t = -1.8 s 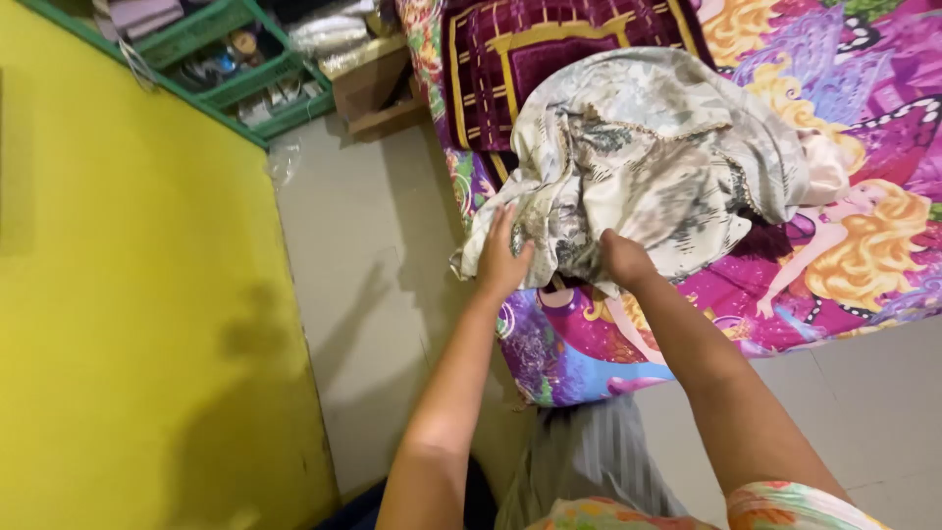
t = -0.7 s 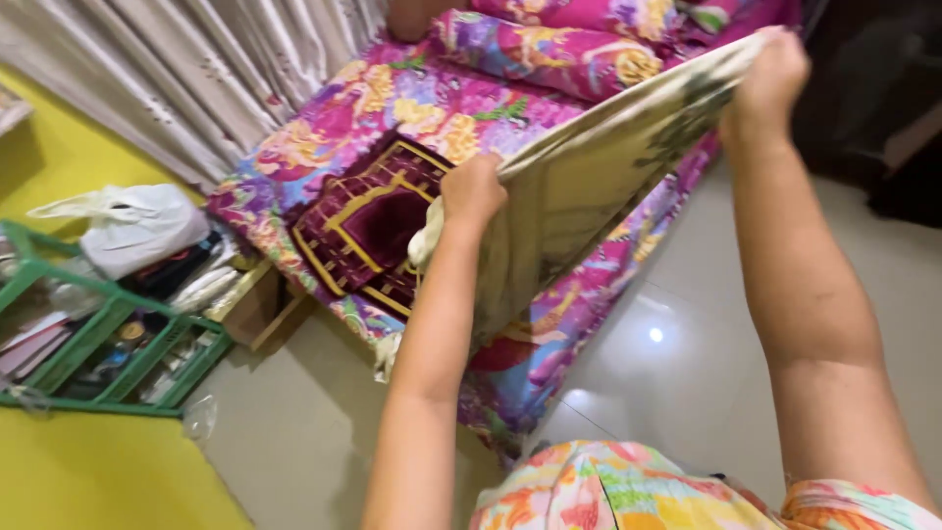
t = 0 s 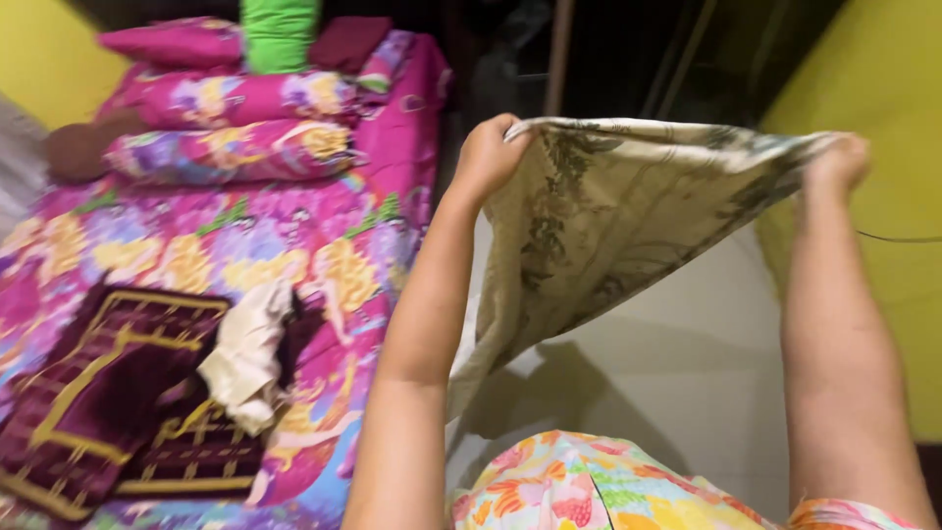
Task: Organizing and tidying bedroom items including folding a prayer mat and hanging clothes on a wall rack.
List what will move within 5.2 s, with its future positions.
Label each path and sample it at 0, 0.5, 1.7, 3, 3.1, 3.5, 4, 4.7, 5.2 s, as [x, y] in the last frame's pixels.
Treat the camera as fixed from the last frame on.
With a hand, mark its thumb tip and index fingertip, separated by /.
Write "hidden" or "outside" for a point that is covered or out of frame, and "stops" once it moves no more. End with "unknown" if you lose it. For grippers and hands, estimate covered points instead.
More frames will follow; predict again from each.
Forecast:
white floral-print garment: [611, 213] [711, 213] outside outside outside outside outside outside outside
left hand: [536, 135]/[527, 136] [742, 100]/[741, 100] outside outside outside outside outside outside outside
right hand: [870, 128]/[850, 132] [724, 145]/[749, 123] outside outside outside outside outside outside outside

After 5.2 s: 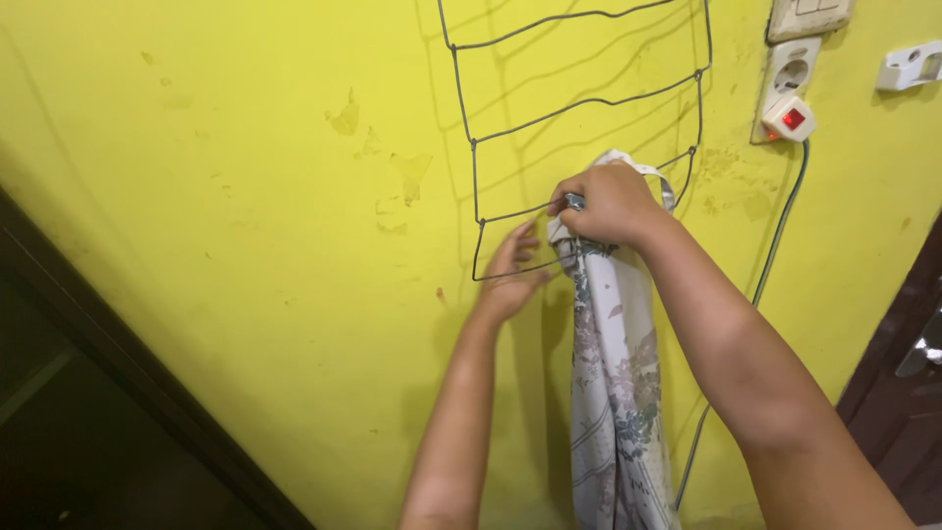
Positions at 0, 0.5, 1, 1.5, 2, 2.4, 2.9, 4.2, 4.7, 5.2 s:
white floral-print garment: [615, 353] [583, 360] [546, 354] [537, 331] [535, 316] [532, 308] [536, 307] [514, 302] [571, 329] [571, 329]
left hand: [549, 273]/[534, 225] [502, 289]/[498, 274] [458, 318]/[453, 308] [453, 357]/[440, 342] [499, 285]/[458, 252] [486, 303]/[479, 285] [464, 374]/[460, 366] [468, 261]/[456, 267] [524, 295]/[478, 277] outside
right hand: [568, 217]/[556, 211] [555, 217]/[565, 196] [608, 188]/[611, 194] [613, 164]/[616, 174] [607, 152]/[614, 168] [628, 148]/[635, 161] [631, 157]/[635, 169] [629, 169]/[618, 151] [685, 286]/[698, 220] outside

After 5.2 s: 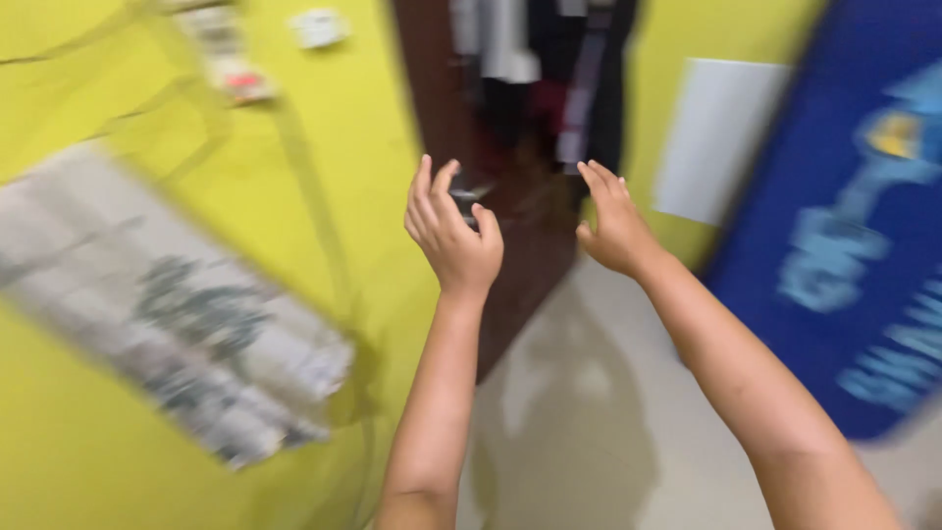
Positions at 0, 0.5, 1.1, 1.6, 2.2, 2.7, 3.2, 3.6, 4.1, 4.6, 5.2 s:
pale pink satin skirt: hidden outside outside outside outside outside outside outside outside outside [665, 480]
left hand: [474, 207]/[445, 162] [934, 237]/outside outside outside outside outside outside outside outside [829, 344]/[836, 339] [601, 351]/[601, 334]
right hand: [583, 227]/[582, 165] outside outside outside outside outside outside outside outside outside [618, 351]/[605, 338]

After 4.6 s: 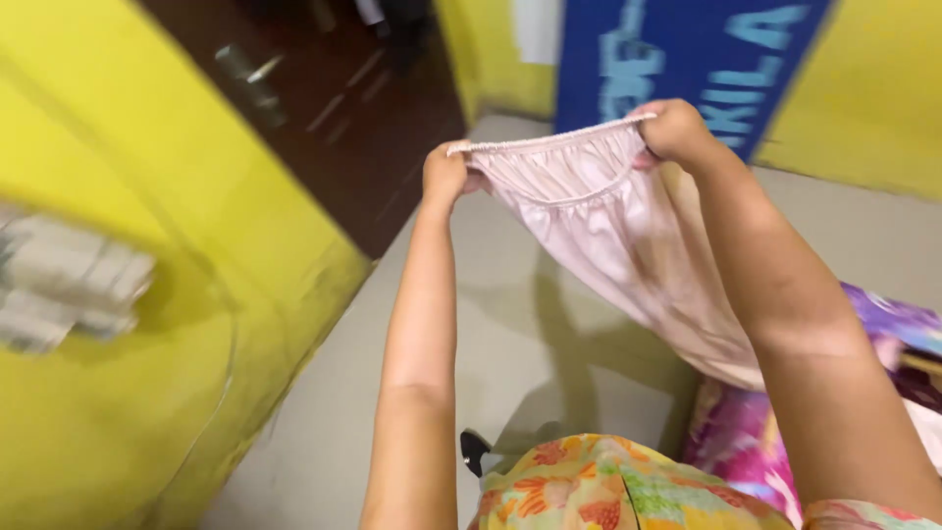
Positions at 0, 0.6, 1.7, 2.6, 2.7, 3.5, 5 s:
pale pink satin skirt: [640, 236] [341, 259] [129, 253] [41, 155] [25, 141] [36, 158] [37, 166]
left hand: [458, 152]/[472, 149] [290, 176]/[304, 167] outside outside outside outside outside
right hand: [645, 125]/[624, 129] [291, 171]/[279, 162] [49, 217]/outside outside outside outside [164, 172]/[151, 170]

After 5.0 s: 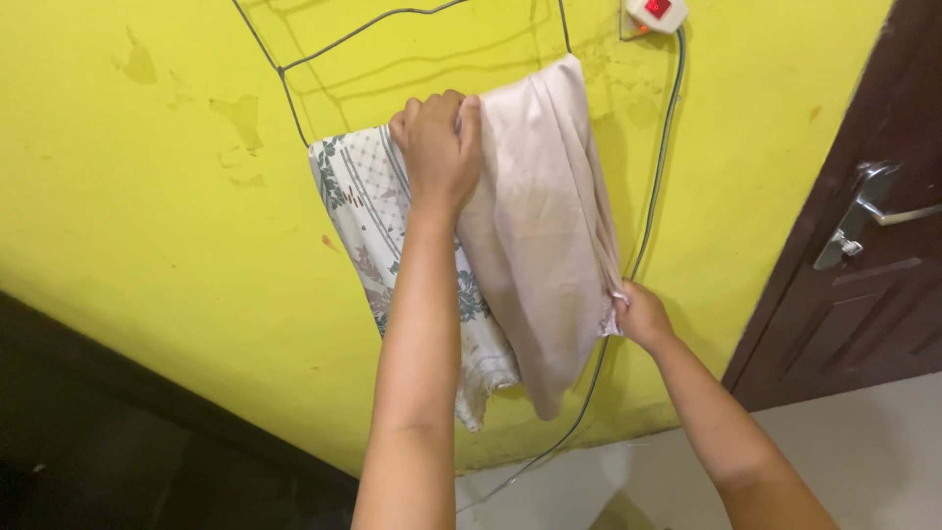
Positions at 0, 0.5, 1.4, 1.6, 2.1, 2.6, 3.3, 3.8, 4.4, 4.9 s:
left hand: [471, 99]/[469, 114] [501, 121]/[473, 84] [622, 375]/[607, 339] [927, 463]/[909, 361] unknown
right hand: [619, 297]/[610, 286] [611, 264]/[625, 221] [657, 411]/[648, 374] outside/[906, 485] unknown

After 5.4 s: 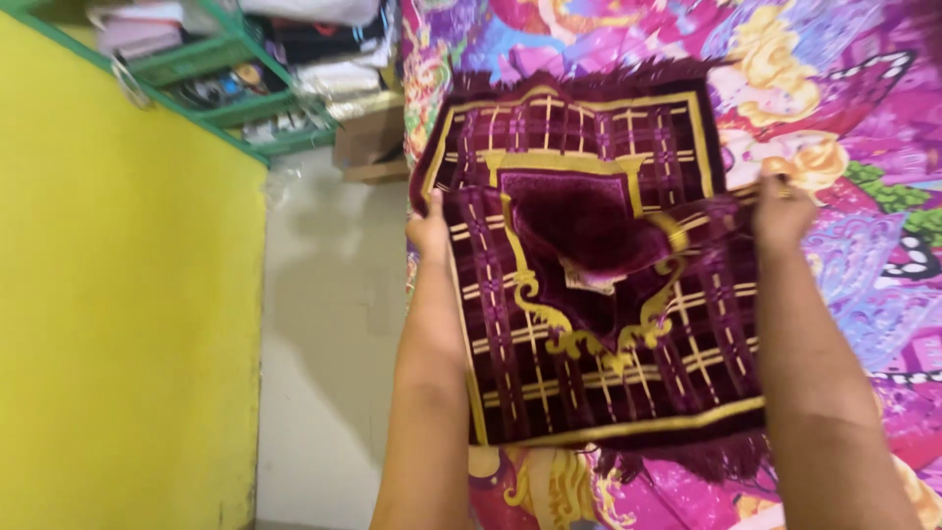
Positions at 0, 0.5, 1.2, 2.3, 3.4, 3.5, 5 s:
maroon and gold prayer mat: [589, 265] [688, 302] [700, 359] [675, 390] [639, 332] [640, 333] [591, 332]
left hand: [435, 187]/[428, 190] [404, 180]/[386, 186] [384, 196]/[345, 186] [452, 368]/[452, 355] [700, 371]/[684, 325] [694, 372]/[676, 326] [639, 350]/[620, 309]
right hand: [766, 170]/[764, 183] outside outside outside [821, 382]/[834, 384] [821, 371]/[815, 373] [640, 322]/[649, 286]

